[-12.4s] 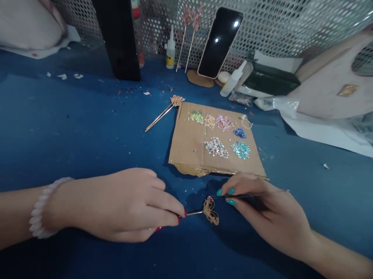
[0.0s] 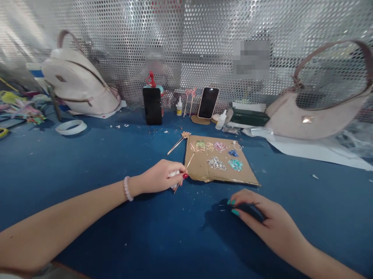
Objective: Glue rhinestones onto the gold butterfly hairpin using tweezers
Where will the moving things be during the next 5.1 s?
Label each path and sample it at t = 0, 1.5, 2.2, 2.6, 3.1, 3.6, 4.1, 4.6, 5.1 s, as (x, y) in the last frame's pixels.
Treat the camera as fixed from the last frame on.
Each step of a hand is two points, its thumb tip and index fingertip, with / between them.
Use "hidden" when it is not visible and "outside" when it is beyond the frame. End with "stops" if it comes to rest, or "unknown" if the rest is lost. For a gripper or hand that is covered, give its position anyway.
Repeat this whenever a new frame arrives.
gold butterfly hairpin: (192, 157) (194, 165) (190, 165) (190, 166) (189, 168) (190, 168) (190, 168) (189, 170) (189, 166)
black tweezers: (245, 208) (245, 206) (245, 207) (245, 207) (246, 207) (246, 208) (246, 208) (236, 176) (229, 154)
left hand: (183, 177)/(185, 180) (186, 179)/(188, 180) (183, 174)/(188, 176) (183, 174)/(190, 176) (184, 176)/(192, 176) (184, 178)/(192, 175) (184, 179)/(192, 175) (172, 166)/(185, 160) (184, 184)/(189, 178)

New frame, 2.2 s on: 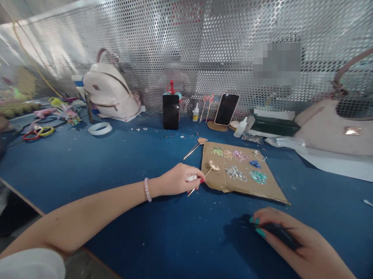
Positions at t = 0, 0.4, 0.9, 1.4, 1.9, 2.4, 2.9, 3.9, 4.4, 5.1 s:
black tweezers: (272, 226) (271, 226) (273, 227) (272, 227) (272, 228) (259, 189) (250, 165) (256, 148) stops
small white glue bottle: (192, 178) (193, 180) (193, 183) (193, 182) (194, 182) hidden hidden (189, 186) stops
left hand: (200, 181)/(205, 184) (201, 181)/(208, 184) (201, 184)/(209, 184) (202, 185)/(209, 183) (202, 186)/(210, 183) (188, 171)/(202, 167) (201, 191)/(205, 186) (199, 198)/(203, 193) stops

